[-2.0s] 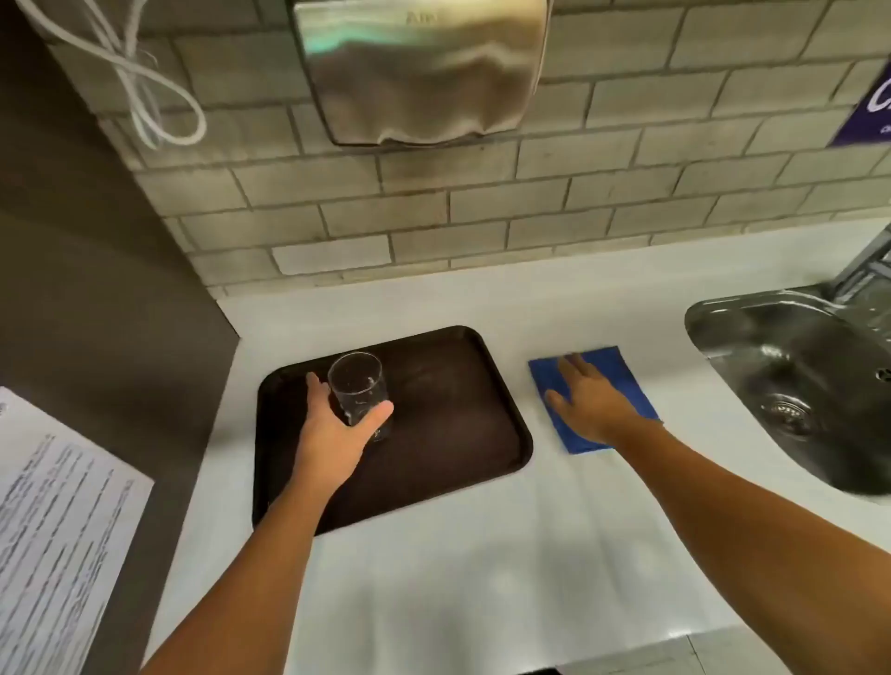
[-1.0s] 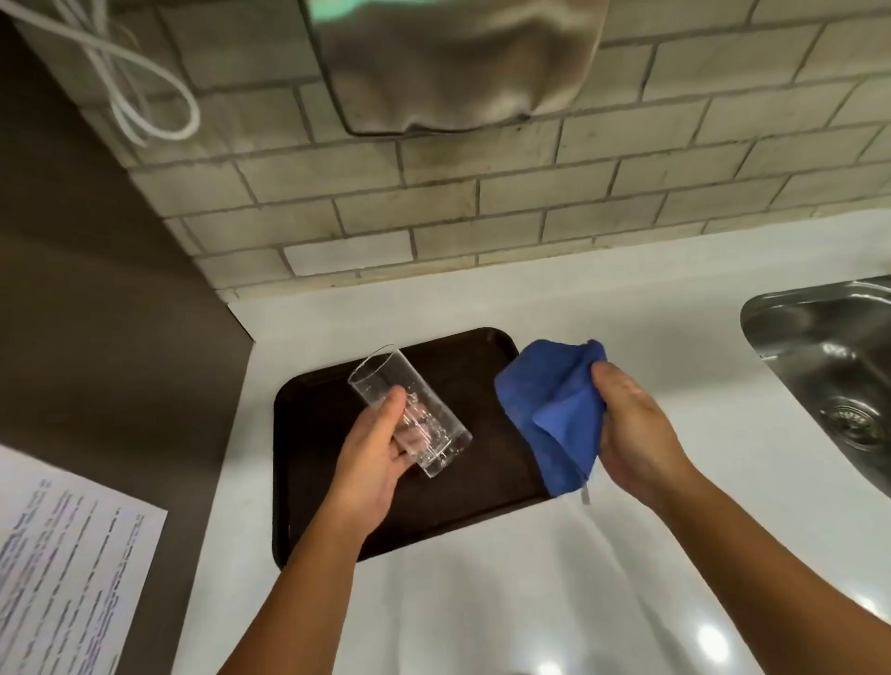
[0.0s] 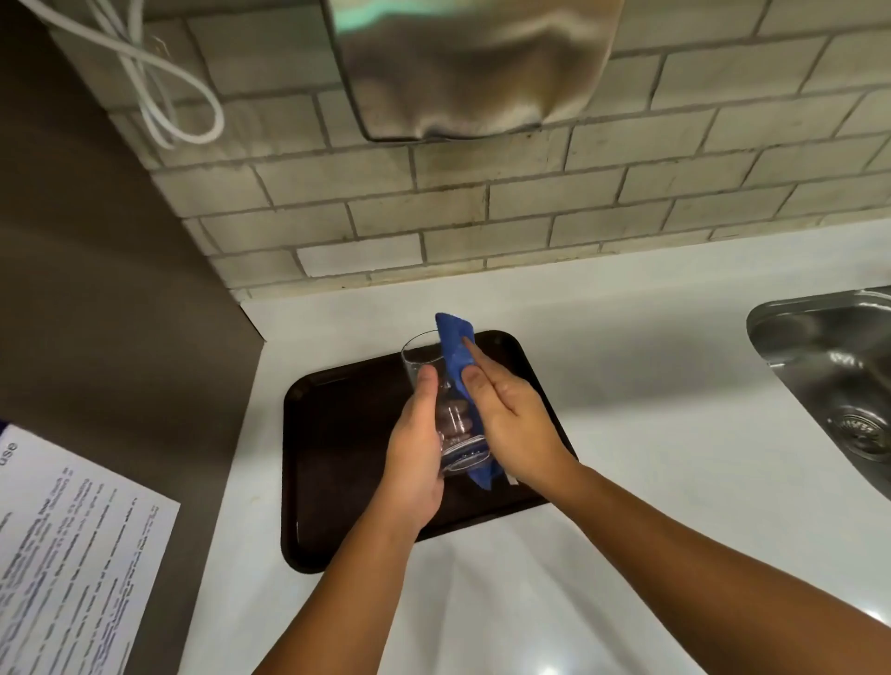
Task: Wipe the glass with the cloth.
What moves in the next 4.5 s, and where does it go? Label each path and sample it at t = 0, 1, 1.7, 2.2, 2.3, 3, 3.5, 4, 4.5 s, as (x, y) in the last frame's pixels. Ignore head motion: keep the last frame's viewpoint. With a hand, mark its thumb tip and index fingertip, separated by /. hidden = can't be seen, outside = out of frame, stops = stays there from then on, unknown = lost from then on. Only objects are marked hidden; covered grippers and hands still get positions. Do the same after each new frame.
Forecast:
clear drinking glass: (445, 402) (416, 367) (415, 375) (435, 366) (439, 365) (434, 378) (440, 367) (428, 362) (416, 366)
blue cloth: (465, 385) (452, 398) (463, 404) (472, 378) (481, 380) (475, 394) (479, 382) (465, 377) (450, 383)
left hand: (435, 369)/(458, 369) (408, 346)/(425, 353) (407, 342)/(404, 354) (445, 333)/(449, 348) (447, 334)/(447, 348) (437, 337)/(428, 355) (452, 328)/(440, 343) (441, 320)/(438, 344) (427, 325)/(432, 349)
right hand: (471, 372)/(460, 338) (469, 409)/(455, 363) (479, 387)/(461, 351) (484, 356)/(460, 327) (490, 355)/(464, 332) (483, 362)/(456, 339) (491, 363)/(465, 333) (483, 362)/(458, 327) (465, 371)/(447, 327)

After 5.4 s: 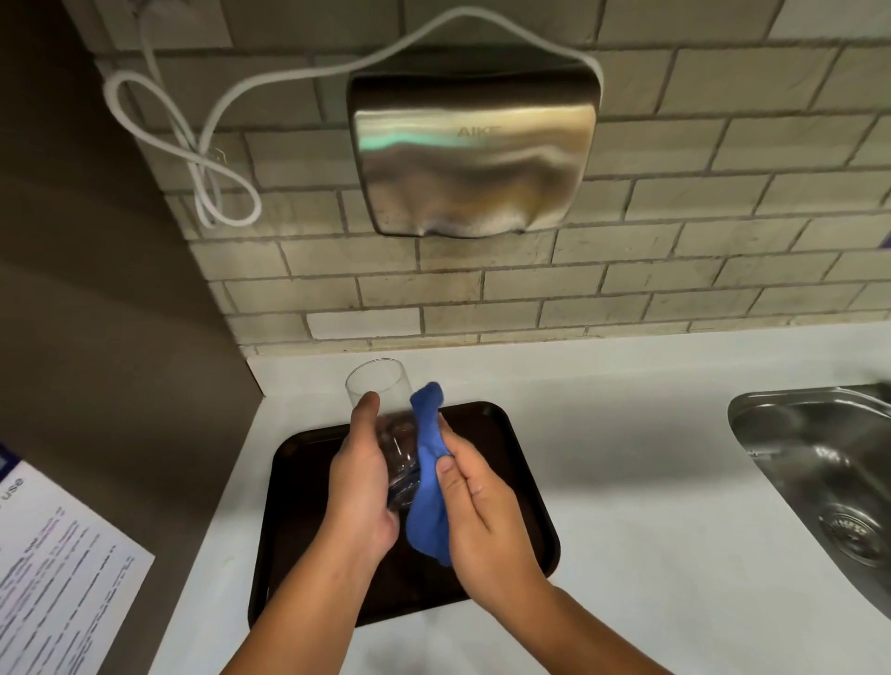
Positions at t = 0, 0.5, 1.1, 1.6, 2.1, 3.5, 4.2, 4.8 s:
clear drinking glass: (391, 433) (403, 447) (398, 439) (423, 428) (431, 437) (430, 448) (415, 440) (409, 433)
blue cloth: (429, 473) (445, 488) (429, 461) (473, 472) (461, 458) (461, 447) (457, 472) (449, 472)
left hand: (379, 392)/(418, 418) (382, 390)/(439, 421) (387, 405)/(448, 420) (417, 379)/(450, 407) (440, 396)/(453, 410) (421, 402)/(454, 414) (401, 400)/(449, 427) (390, 396)/(441, 421)
right hand: (447, 460)/(430, 417) (461, 451)/(432, 427) (461, 489)/(430, 453) (472, 430)/(449, 406) (460, 427)/(454, 380) (469, 459)/(444, 411) (469, 494)/(425, 454) (471, 487)/(433, 439)

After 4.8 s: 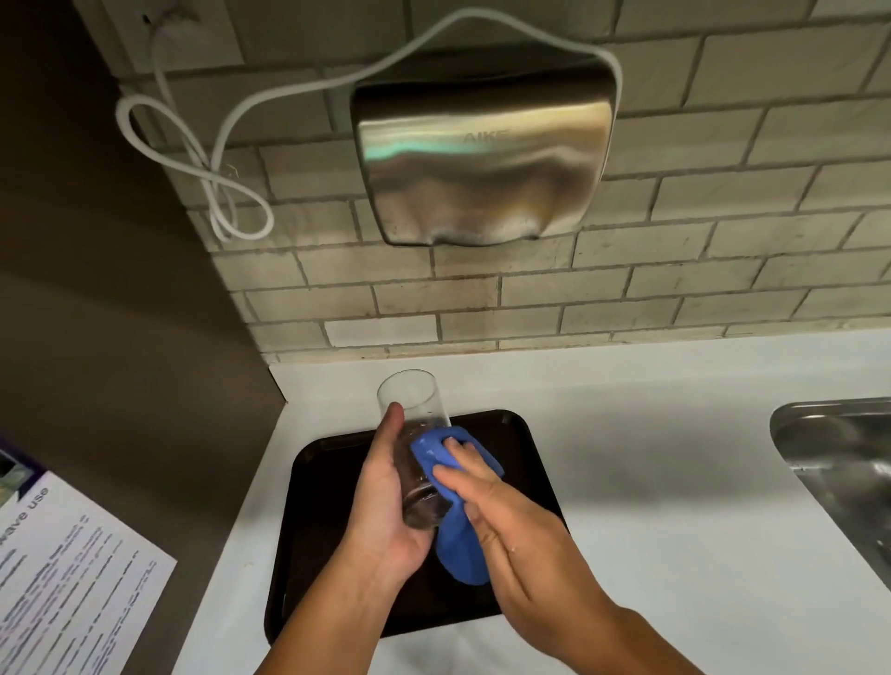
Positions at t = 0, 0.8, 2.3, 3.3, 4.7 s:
clear drinking glass: (419, 447) (449, 445) (437, 448) (446, 457) (427, 445)
blue cloth: (457, 491) (470, 551) (464, 441) (463, 427) (457, 452)
left hand: (399, 409)/(452, 435) (440, 413)/(452, 410) (439, 420)/(426, 407) (446, 425)/(434, 422) (442, 404)/(430, 413)
right hand: (480, 507)/(440, 456) (497, 465)/(472, 436) (474, 467)/(455, 408) (483, 436)/(461, 388) (475, 439)/(457, 391)

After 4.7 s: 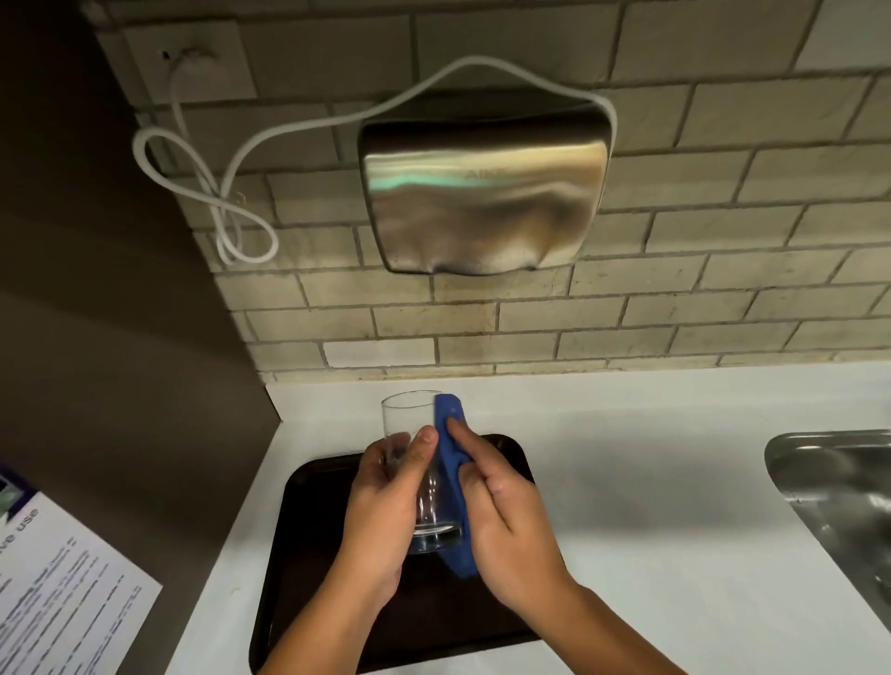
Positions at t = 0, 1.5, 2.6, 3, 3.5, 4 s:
clear drinking glass: (422, 472) (425, 473) (437, 452) (438, 452) (428, 456) (430, 469)
blue cloth: (452, 480) (454, 464) (467, 485) (468, 475) (444, 462) (458, 485)
left hand: (439, 431)/(426, 438) (394, 420)/(443, 448) (437, 406)/(434, 429) (421, 398)/(445, 430) (404, 405)/(452, 434) (418, 412)/(459, 444)
right hand: (470, 467)/(453, 418) (475, 483)/(441, 429) (480, 437)/(455, 415) (466, 437)/(457, 395) (457, 454)/(446, 405) (458, 440)/(442, 408)

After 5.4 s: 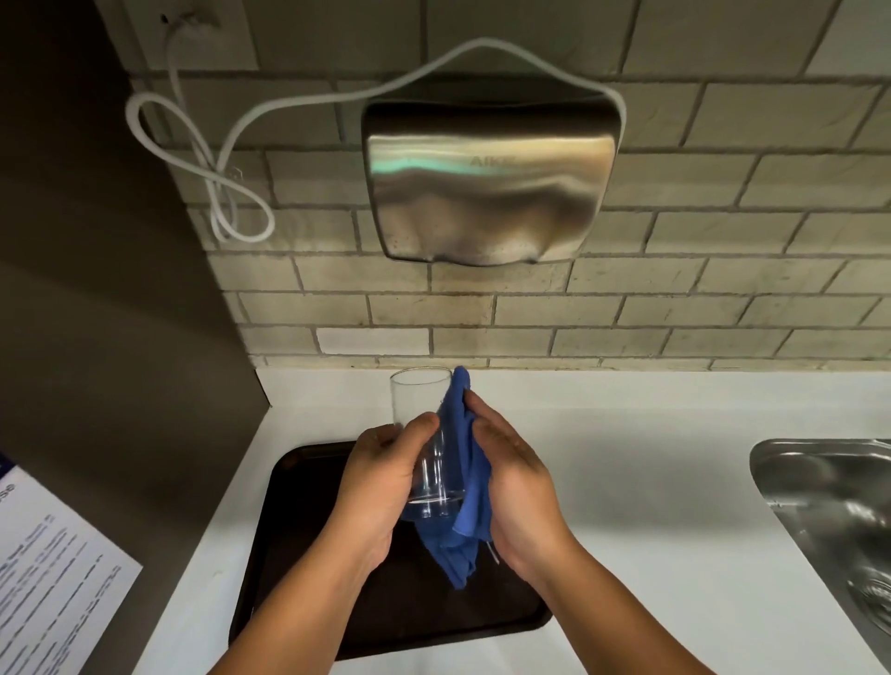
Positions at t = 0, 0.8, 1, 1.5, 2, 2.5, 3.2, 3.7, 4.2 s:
clear drinking glass: (426, 444) (443, 452) (438, 441) (446, 431) (421, 429) (440, 434) (440, 456) (421, 450) (420, 448)
blue cloth: (462, 480) (470, 489) (465, 504) (449, 539) (460, 470) (466, 433) (470, 480) (454, 479) (450, 461)
left hand: (436, 415)/(442, 438) (461, 444)/(452, 432) (451, 433)/(441, 420) (466, 458)/(435, 407) (407, 415)/(405, 417) (441, 426)/(438, 419) (454, 465)/(426, 422) (430, 432)/(420, 431) (441, 427)/(432, 422)
right hand: (476, 428)/(458, 406) (484, 414)/(445, 419) (481, 423)/(436, 435) (481, 449)/(435, 458) (478, 428)/(466, 390) (471, 408)/(454, 368) (488, 415)/(447, 419) (461, 436)/(453, 397) (454, 423)/(446, 386)

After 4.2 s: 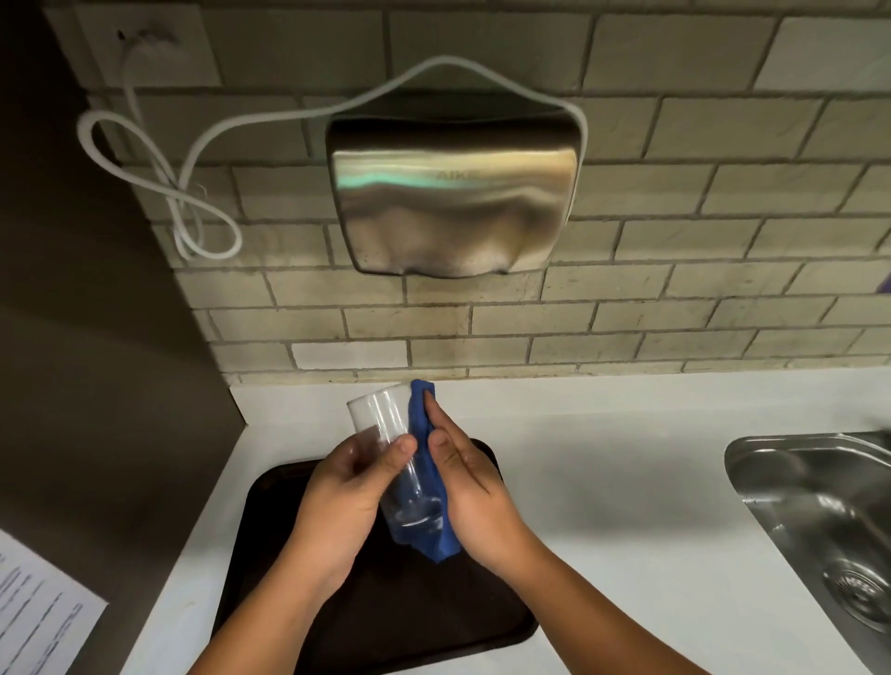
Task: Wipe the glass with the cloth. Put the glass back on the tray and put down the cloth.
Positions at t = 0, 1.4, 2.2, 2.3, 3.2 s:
clear drinking glass: (397, 463) (384, 505) stops
blue cloth: (427, 476) (531, 544) (603, 562) (607, 560) (617, 560)
left hand: (417, 442)/(409, 437) (401, 519)/(369, 489) (406, 527)/(371, 494) (405, 527)/(368, 494) (408, 534)/(361, 492)
right hand: (431, 436)/(422, 399) (546, 535)/(525, 497) (634, 541)/(618, 500) (608, 540)/(597, 506) (572, 544)/(583, 505)

